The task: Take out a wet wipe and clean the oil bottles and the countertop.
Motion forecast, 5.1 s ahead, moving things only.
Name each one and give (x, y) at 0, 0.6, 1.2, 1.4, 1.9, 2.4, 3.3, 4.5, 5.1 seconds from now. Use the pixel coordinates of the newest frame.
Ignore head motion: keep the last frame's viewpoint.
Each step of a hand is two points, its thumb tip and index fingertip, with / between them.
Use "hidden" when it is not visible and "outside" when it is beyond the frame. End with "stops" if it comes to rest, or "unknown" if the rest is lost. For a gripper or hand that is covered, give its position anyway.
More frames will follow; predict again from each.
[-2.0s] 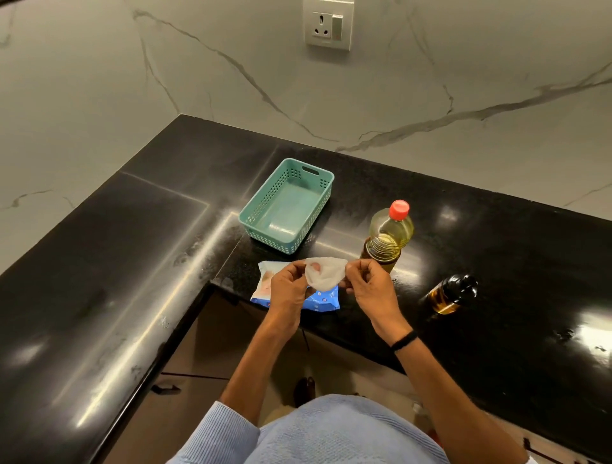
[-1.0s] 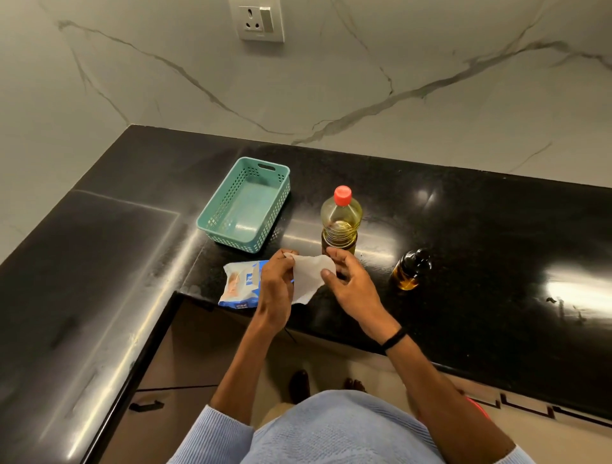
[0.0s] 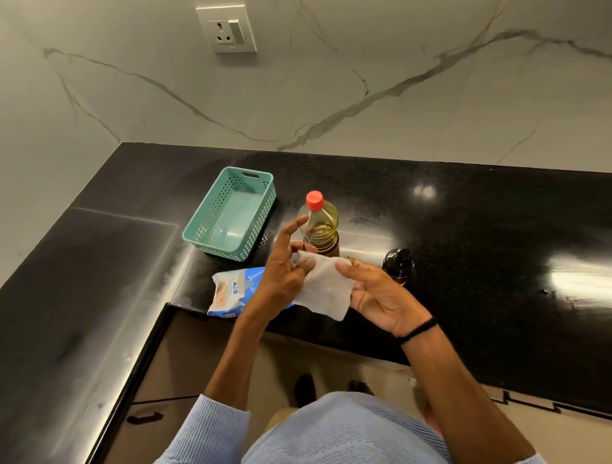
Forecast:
white wet wipe: (323, 285) (338, 280) (342, 207) (360, 217) (326, 204) (335, 259) (335, 231) (314, 199) (321, 216)
large oil bottle with red cap: (321, 229) (321, 229) (322, 237) (322, 236) (313, 236) (315, 234) (325, 240) (315, 240) (316, 240)
left hand: (312, 262)/(306, 218) (324, 241)/(308, 193) (318, 198)/(313, 185) (318, 198)/(313, 186) (314, 193)/(312, 188) (305, 204)/(308, 187) (321, 207)/(322, 189) (314, 202)/(304, 188) (315, 204)/(304, 189)
right hand: (339, 265)/(324, 260) (349, 275)/(336, 269) (347, 208)/(337, 200) (386, 200)/(370, 207) (319, 228)/(319, 197) (333, 256)/(328, 246) (346, 218)/(323, 229) (322, 187)/(301, 205) (340, 193)/(306, 200)

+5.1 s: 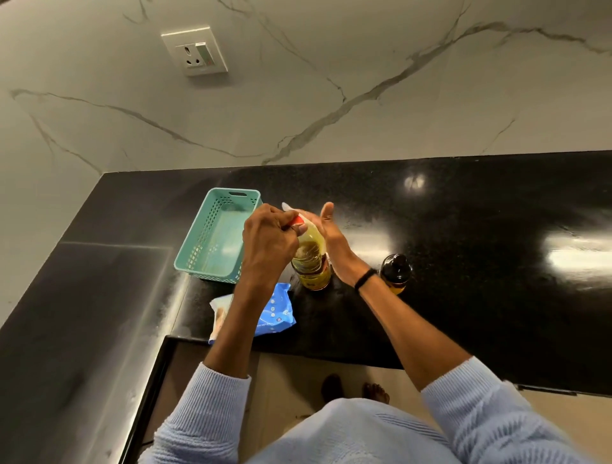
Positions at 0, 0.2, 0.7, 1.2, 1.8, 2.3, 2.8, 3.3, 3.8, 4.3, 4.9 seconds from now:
white wet wipe: (312, 232) (327, 264) (301, 223) (312, 235) (334, 261) (313, 246) (308, 237) (352, 298) (391, 312) (397, 310) (408, 257)
left hand: (304, 223)/(291, 208) (304, 222)/(293, 210) (295, 233)/(297, 216) (289, 241)/(298, 223) (294, 239)/(292, 217) (298, 235)/(292, 220) (297, 238)/(293, 221) (291, 241)/(294, 220) (394, 308)/(389, 287) (384, 299)/(389, 282) (395, 257)/(394, 261)
right hand: (328, 207)/(295, 217) (329, 232)/(305, 248) (314, 202)/(286, 234) (332, 223)/(298, 231) (331, 243)/(321, 249) (321, 231)/(296, 248) (317, 221)/(289, 239) (353, 279)/(337, 283) (402, 291)/(376, 287) (412, 300)/(395, 298) (412, 264)/(407, 254)

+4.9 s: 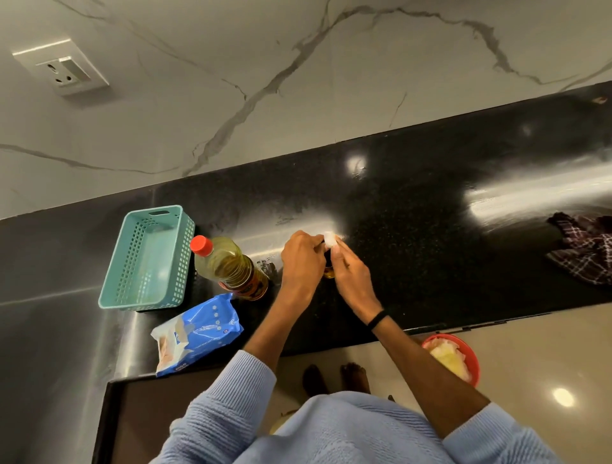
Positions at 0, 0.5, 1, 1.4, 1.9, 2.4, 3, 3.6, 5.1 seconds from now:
white wet wipe: (331, 240) (334, 242) (337, 245) (340, 246) (344, 266) (328, 247) hidden hidden (348, 257)
left hand: (319, 243)/(320, 247) (323, 242)/(321, 236) (322, 244)/(318, 235) (344, 261)/(315, 247) (341, 273)/(316, 233) (331, 264)/(320, 246) stops
right hand: (333, 246)/(331, 237) (344, 222)/(316, 246) (340, 210)/(320, 239) (344, 237)/(329, 252) (351, 258)/(342, 254) (330, 213)/(306, 253) (341, 227)/(318, 263) (342, 218)/(308, 254) (345, 249)/(323, 253)

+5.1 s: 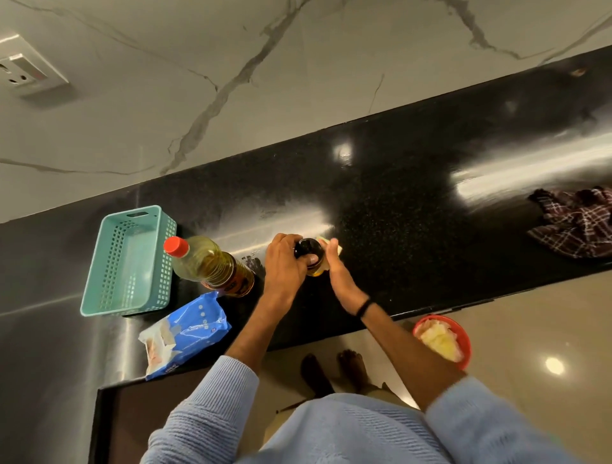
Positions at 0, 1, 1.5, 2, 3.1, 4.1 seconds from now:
white wet wipe: (331, 248) (320, 263) (320, 253) (306, 192) (301, 243) (299, 271)
small oil bottle with black cap: (311, 255) (305, 249) (305, 248) (293, 193) (292, 183) (292, 183)
left hand: (312, 255)/(302, 240) (308, 251)/(284, 228) (303, 267)/(294, 245) (290, 206)/(280, 190) (289, 235)/(285, 235) (272, 279)/(265, 257)
right hand: (326, 240)/(307, 245) (330, 267)/(327, 255) (312, 265)/(314, 239) (299, 205)/(304, 183) (324, 235)/(319, 231) (294, 308)/(291, 283)

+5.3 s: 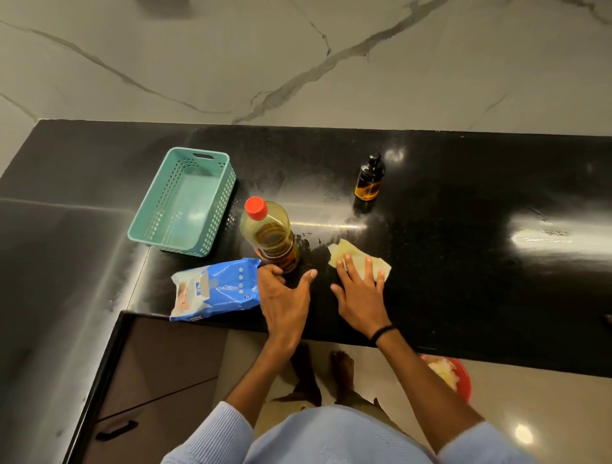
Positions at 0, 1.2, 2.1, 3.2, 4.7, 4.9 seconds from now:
white wet wipe: (359, 262) (350, 270) (346, 260) (341, 246) (318, 287) (346, 320)
large oil bottle with red cap: (270, 235) (293, 172) stops
left hand: (315, 272)/(285, 272) (293, 177)/(285, 162) (251, 278)/(243, 252) (240, 290)/(238, 260) (290, 273)/(292, 247) (318, 281)/(322, 255)
right hand: (334, 285)/(340, 262) (288, 180)/(297, 158) (321, 280)/(330, 259) (325, 268)/(325, 242) (299, 312)/(301, 287) (346, 339)/(338, 316)

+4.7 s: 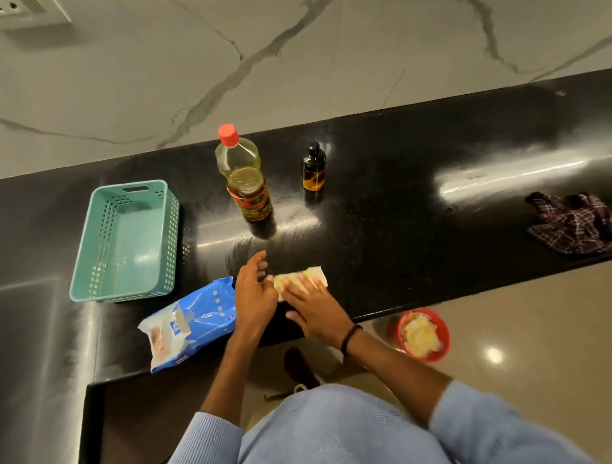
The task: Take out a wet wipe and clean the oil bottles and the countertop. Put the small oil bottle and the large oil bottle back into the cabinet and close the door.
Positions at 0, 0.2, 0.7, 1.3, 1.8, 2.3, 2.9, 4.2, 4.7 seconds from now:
white wet wipe: (300, 282) (336, 303) (451, 301) (505, 330) hidden hidden hidden hidden hidden
small oil bottle with black cap: (314, 167) (314, 167) (314, 167) (314, 167) (314, 167) (314, 167) (314, 170) outside hidden
left hand: (269, 279)/(263, 253) (298, 277)/(294, 251) (422, 301)/(427, 288) (473, 310)/(466, 292) (446, 290)/(439, 271) (337, 204)/(312, 185) (308, 184)/(300, 161) (359, 4)/outside unknown
right hand: (287, 314)/(282, 289) (339, 323)/(325, 305) (432, 306)/(428, 294) (497, 339)/(504, 335) (487, 308)/(483, 304) (382, 208)/(384, 199) (319, 184)/(315, 156) (406, 9)/outside unknown

